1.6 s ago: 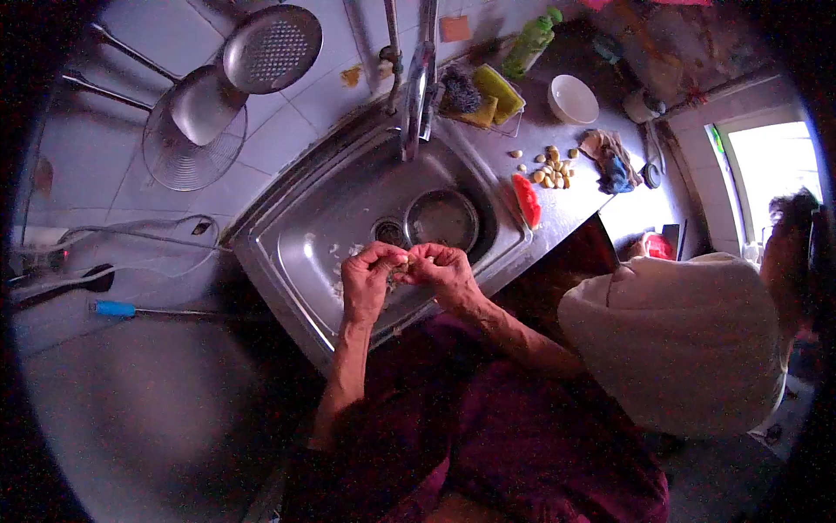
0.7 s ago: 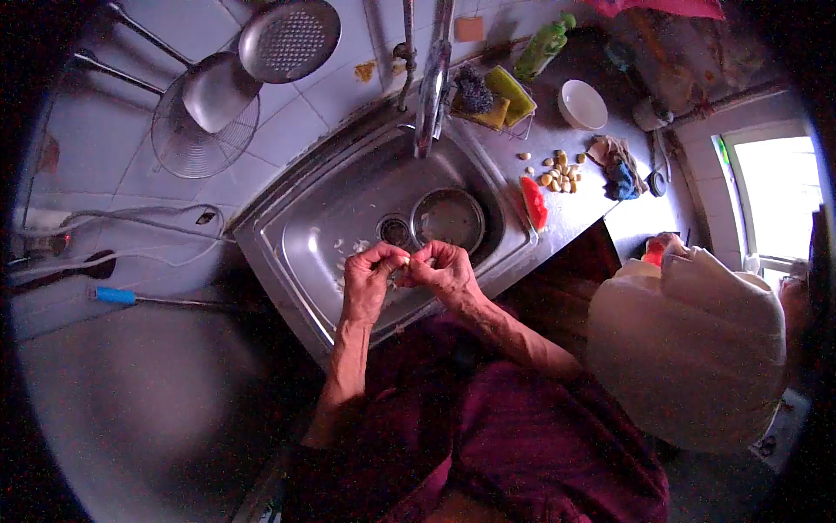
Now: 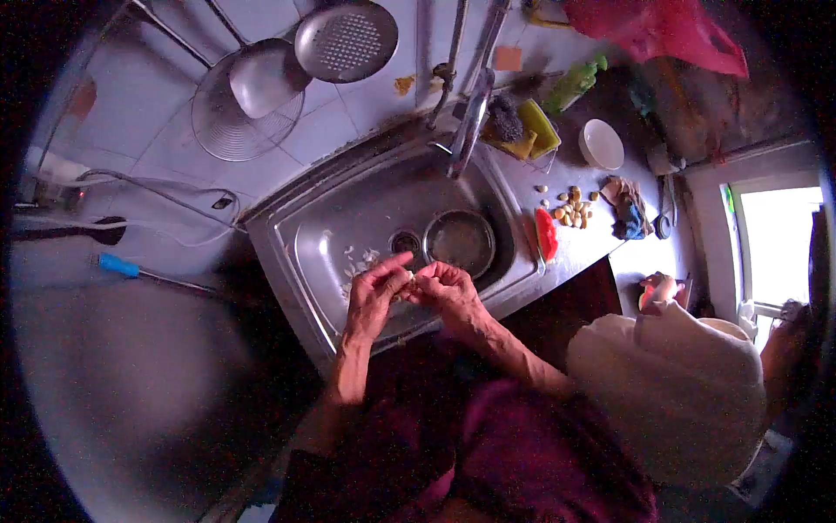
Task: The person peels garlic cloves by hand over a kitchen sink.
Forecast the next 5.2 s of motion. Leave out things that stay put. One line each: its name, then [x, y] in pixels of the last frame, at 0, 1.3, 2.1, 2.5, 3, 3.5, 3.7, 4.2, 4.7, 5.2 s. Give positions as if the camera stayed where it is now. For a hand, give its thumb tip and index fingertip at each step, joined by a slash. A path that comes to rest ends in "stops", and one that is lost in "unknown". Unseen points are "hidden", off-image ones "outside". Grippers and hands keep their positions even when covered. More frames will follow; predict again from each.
small pale garlic clove: [410, 276] [388, 286] [362, 272] [346, 283] [369, 278] [382, 280] [390, 282] [455, 283] [566, 211] hidden
plump garlic clove: hidden hidden hidden [402, 311] hidden hidden hidden hidden hidden [475, 260]
left hand: [403, 269]/[406, 264] [384, 291]/[381, 284] [357, 281]/[355, 274] [338, 285]/[340, 280] [364, 285]/[363, 277] [380, 284]/[379, 278] [384, 283]/[384, 279] [442, 279]/[446, 270] [412, 276]/[416, 271] [427, 275]/[428, 264]
right hand: [420, 276]/[418, 278] [397, 288]/[398, 290] [396, 310]/[398, 309] [413, 281]/[383, 293] [447, 268]/[434, 267] [411, 297]/[411, 284] [414, 294]/[422, 304] [460, 282]/[458, 293] [578, 206]/[570, 205] [509, 230]/[468, 229]

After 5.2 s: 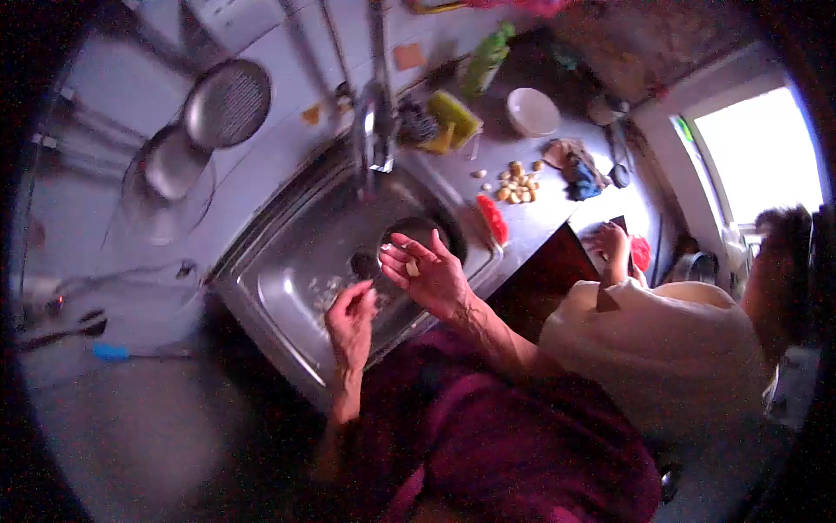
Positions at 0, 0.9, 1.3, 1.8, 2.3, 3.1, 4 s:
plump garlic clove: [411, 268] [347, 308] [347, 311] [331, 313] [318, 334] [313, 337] [320, 335]
left hand: [370, 294]/[369, 284] [341, 313]/[338, 305] [339, 313]/[338, 312] [327, 315]/[325, 314] [317, 337]/[318, 335] [307, 346]/[304, 334] [313, 340]/[310, 334]
right hand: [438, 230]/[398, 239] [358, 320]/[343, 304] [355, 318]/[348, 306] [351, 323]/[338, 316] [333, 342]/[322, 335] [323, 341]/[322, 334] [328, 333]/[327, 329]

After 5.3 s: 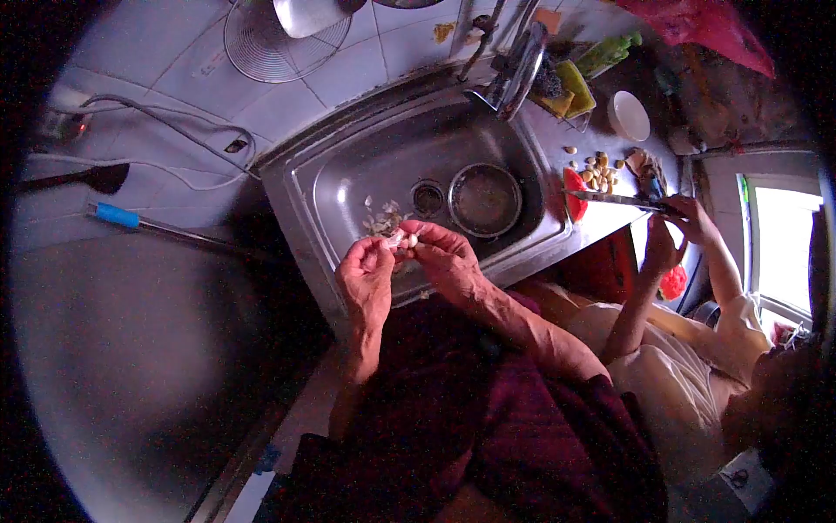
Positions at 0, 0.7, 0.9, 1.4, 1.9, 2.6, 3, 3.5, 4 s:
plump garlic clove: [409, 241] [404, 242] [398, 246] [399, 243] [401, 247] [397, 242] [401, 236] [389, 236] [400, 236]
right hand: [418, 244]/[406, 227] [411, 247]/[406, 226] [410, 246]/[404, 240] [412, 248]/[409, 246] [413, 262]/[414, 259] [424, 237]/[427, 246] [414, 247]/[414, 243] [427, 235]/[428, 238] [408, 243]/[408, 244]

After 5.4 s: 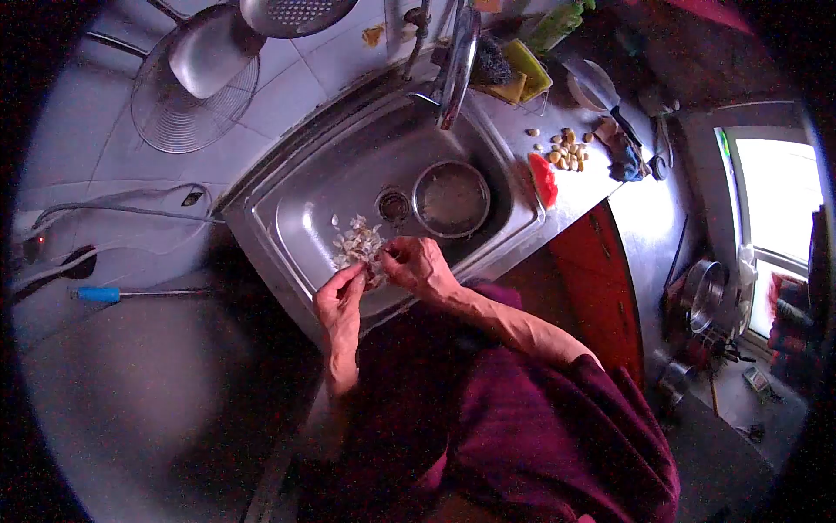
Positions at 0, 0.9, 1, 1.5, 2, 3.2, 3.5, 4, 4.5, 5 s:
plump garlic clove: [366, 267] [349, 273] [351, 268] [363, 275] [366, 270] [345, 275] [359, 280] [348, 281] [361, 281] [412, 279]
left hand: [360, 272]/[359, 262] [343, 277]/[343, 268] [346, 274]/[342, 266] [355, 279]/[356, 275] [341, 275]/[345, 277] [333, 277]/[343, 278] [346, 282]/[352, 286] [344, 288]/[346, 285] [349, 283]/[352, 283] [371, 284]/[377, 286]
right hand: [384, 258]/[386, 259] [390, 275]/[379, 258] [371, 279]/[360, 257] [369, 281]/[364, 278] [373, 268]/[362, 265] [375, 279]/[371, 263] [376, 285]/[376, 282] [382, 268]/[386, 280] [376, 293]/[371, 269] [416, 281]/[418, 281]

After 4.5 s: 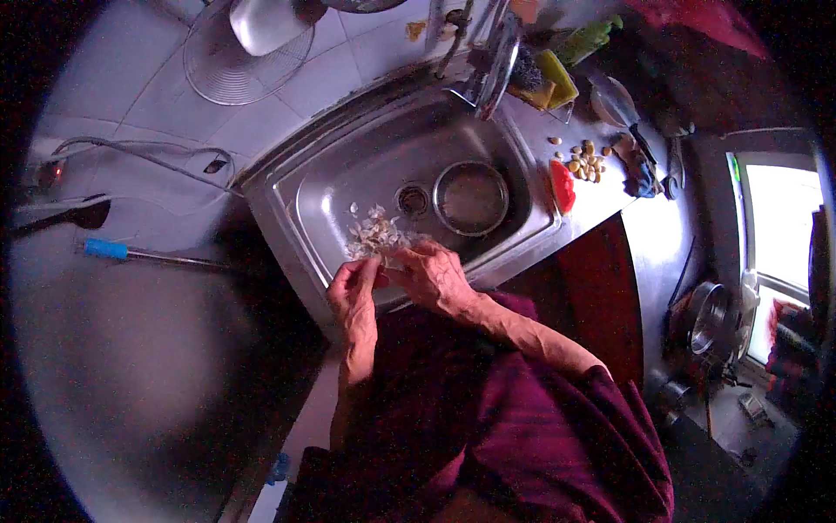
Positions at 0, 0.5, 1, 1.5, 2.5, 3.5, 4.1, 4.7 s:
plump garlic clove: [383, 261] [435, 263] [604, 199] hidden hidden hidden hidden hidden
yellowish garlic clove: hidden hidden hidden hidden hidden [511, 194] [504, 203] [497, 204]
left hand: [371, 262]/[373, 263] [392, 266]/[396, 270] [430, 249]/[430, 252] [382, 278]/[376, 275] [458, 208]/[453, 198] [507, 197]/[503, 191] [501, 210]/[497, 200] [494, 214]/[488, 204]
right hand: [397, 275]/[394, 251] [439, 265]/[439, 267] [603, 196]/[602, 198] [633, 187]/[628, 178] [586, 230]/[580, 221] [525, 193]/[516, 195] [514, 204]/[512, 206] [508, 213]/[508, 210]

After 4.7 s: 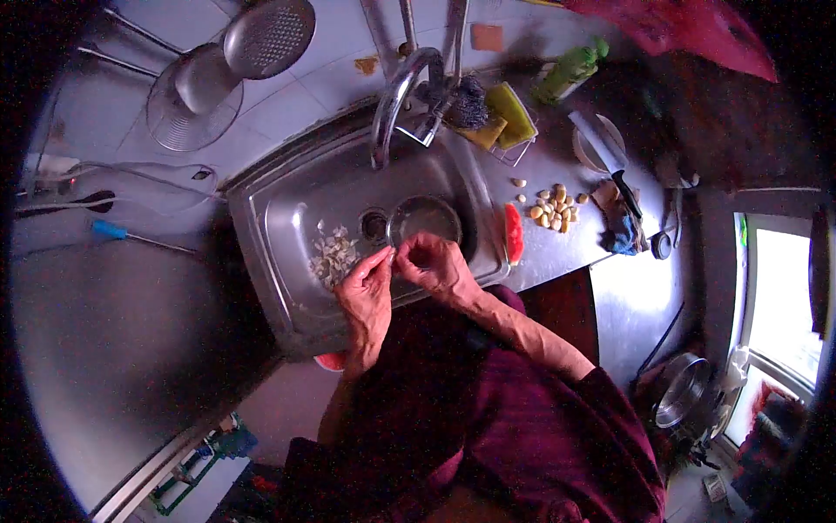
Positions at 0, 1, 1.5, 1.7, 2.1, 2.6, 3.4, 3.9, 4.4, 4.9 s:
yellowish garlic clove: [393, 251] [371, 257] [386, 254] [388, 255] [387, 255] [389, 254] [374, 253] [384, 255] stops
left hand: [390, 260]/[388, 250] [361, 257]/[360, 249] [378, 264]/[380, 255] [380, 264]/[380, 256] [378, 260]/[378, 250] [380, 262]/[380, 253] [367, 255]/[366, 245] [379, 261]/[377, 253] stops
right hand: [400, 262]/[404, 258] [401, 262]/[401, 257] [394, 262]/[393, 262] [394, 261]/[394, 260] [395, 256]/[391, 258] [395, 257]/[395, 259] [392, 260]/[389, 259] [392, 262]/[391, 277] [393, 266]/[401, 281] [393, 265]/[390, 277]

